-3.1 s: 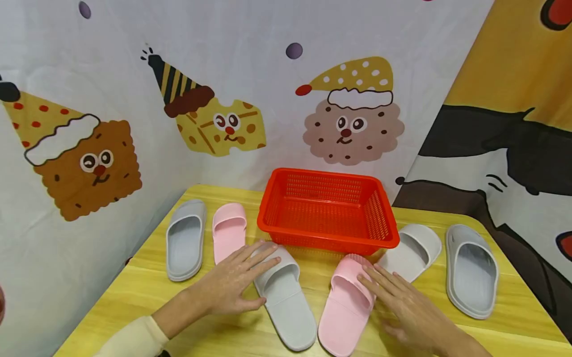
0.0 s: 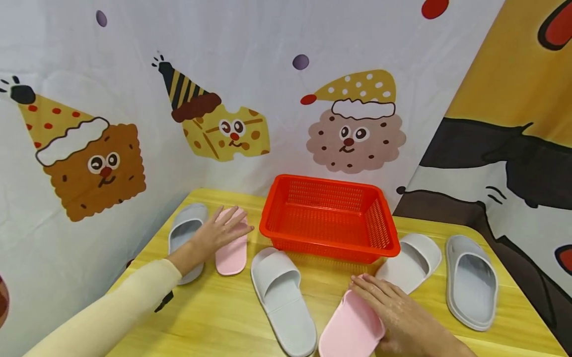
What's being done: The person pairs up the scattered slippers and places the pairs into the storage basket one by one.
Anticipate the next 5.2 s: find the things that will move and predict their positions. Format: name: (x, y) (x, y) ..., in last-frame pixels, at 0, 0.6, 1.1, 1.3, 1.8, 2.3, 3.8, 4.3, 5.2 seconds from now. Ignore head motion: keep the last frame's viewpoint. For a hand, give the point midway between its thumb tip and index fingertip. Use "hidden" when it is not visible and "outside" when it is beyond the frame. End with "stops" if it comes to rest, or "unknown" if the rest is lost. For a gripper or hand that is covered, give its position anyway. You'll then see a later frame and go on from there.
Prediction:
pink slipper: (354, 323) (348, 326) (345, 325) (345, 324) (343, 321) (344, 314) (338, 304) (337, 301) (329, 291)
pink slipper: (232, 243) (232, 243) (234, 241) (235, 243) (236, 242) (239, 242) (261, 269) (272, 273) (272, 277)
left hand: (235, 234) (239, 234) (236, 233) (235, 234) (231, 230) (232, 236) (244, 264) (256, 269) (268, 274)
right hand: (361, 323) (357, 325) (356, 323) (356, 321) (360, 317) (364, 314) (360, 306) (359, 303) (348, 294)

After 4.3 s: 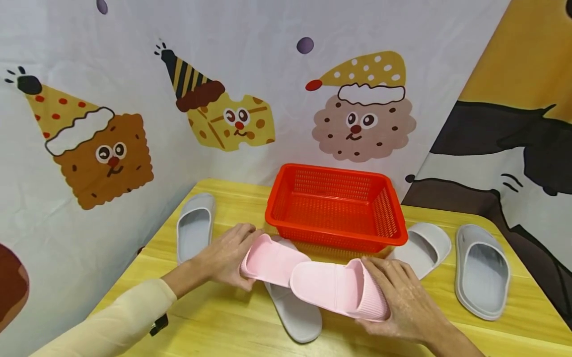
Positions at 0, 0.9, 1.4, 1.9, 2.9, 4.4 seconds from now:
pink slipper: (341, 290) (334, 280) (329, 278) (326, 274) (328, 273) (329, 268)
pink slipper: (272, 261) (279, 266) (276, 267) (280, 269) (294, 272) (305, 271)
left hand: (261, 257) (273, 262) (283, 265) (289, 266) (305, 271) (317, 269)
right hand: (363, 292) (352, 283) (348, 281) (342, 278) (331, 274) (332, 262)

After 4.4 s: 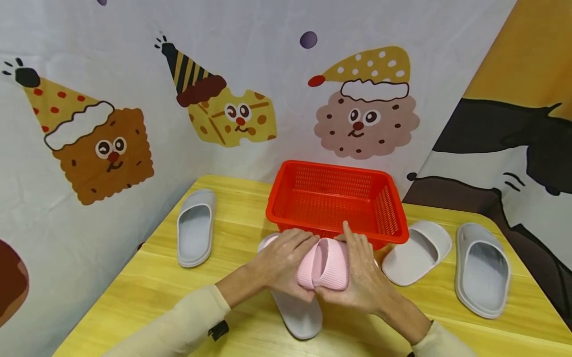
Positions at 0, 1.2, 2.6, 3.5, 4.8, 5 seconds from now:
pink slipper: (332, 266) (325, 272) (321, 267) (338, 213) (343, 202) (343, 208)
pink slipper: (307, 269) (295, 272) (291, 268) (313, 216) (325, 203) (326, 208)
left hand: (319, 267) (306, 271) (300, 266) (321, 216) (328, 205) (330, 209)
right hand: (334, 261) (349, 243) (398, 230) stops

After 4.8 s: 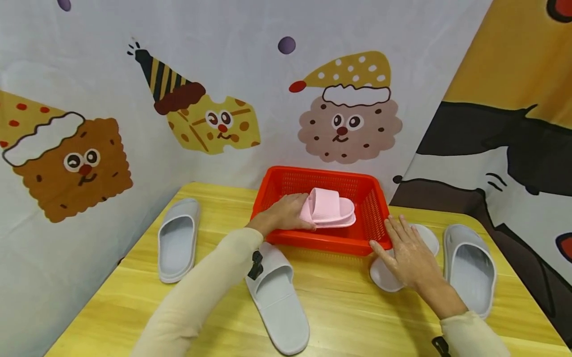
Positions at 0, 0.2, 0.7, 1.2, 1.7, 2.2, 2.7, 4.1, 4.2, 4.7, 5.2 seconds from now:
pink slipper: (328, 208) (328, 215) (329, 223) stops
pink slipper: (308, 211) (309, 215) (311, 220) (309, 220) (297, 222) stops
left hand: (314, 211) (316, 216) (315, 220) (314, 222) (310, 217) (304, 209) (302, 220) (256, 276) (257, 276) (262, 274) (266, 274)
right hand: (381, 235) (382, 235) (382, 234) (383, 234) (382, 233) (383, 230) (378, 239) (420, 256) (420, 254) (413, 247) (414, 248)

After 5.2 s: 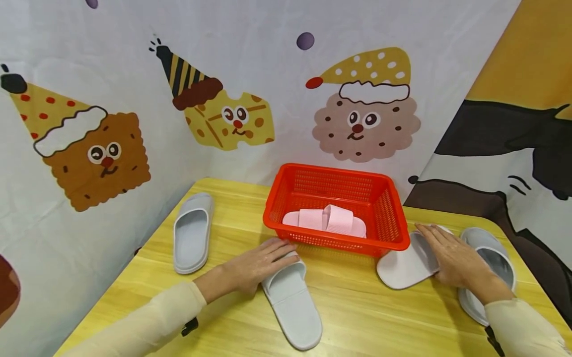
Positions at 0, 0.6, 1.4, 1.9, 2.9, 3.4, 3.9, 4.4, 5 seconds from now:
light gray open-toe slipper: (290, 294) (294, 294) (298, 292) (302, 288) (294, 281) (294, 283) (296, 284) (297, 284) (300, 287)
light gray open-toe slipper: (412, 261) (408, 277) (402, 285) (384, 283) (344, 289) (341, 290) (339, 288) (336, 288) (331, 289)
left hand: (278, 270) (280, 270) (280, 269) (282, 274) (290, 280) (293, 283) (296, 285) (298, 284) (303, 287)
right hand: (429, 250) (422, 267) (417, 278) (406, 282) (367, 290) (355, 289) (343, 289) (338, 288) (332, 290)

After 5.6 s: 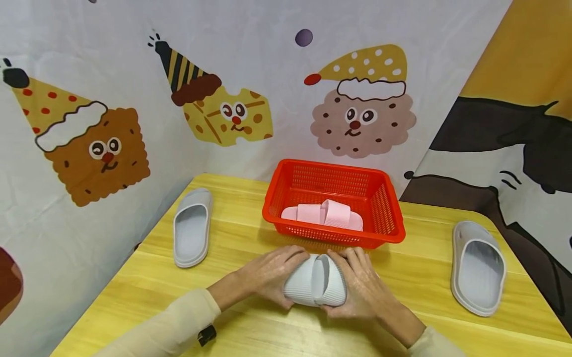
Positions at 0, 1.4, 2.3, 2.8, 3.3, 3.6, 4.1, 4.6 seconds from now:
light gray open-toe slipper: (301, 281) (293, 273) (297, 281) (291, 276) (289, 265) (289, 246) (301, 218) (308, 197)
light gray open-toe slipper: (332, 281) (330, 272) (335, 281) (330, 274) (330, 260) (330, 239) (340, 210) (344, 192)
left hand: (304, 281) (293, 274) (296, 283) (292, 277) (290, 265) (291, 247) (302, 219) (309, 200)
right hand: (327, 280) (337, 260) (380, 227) (394, 224) stops

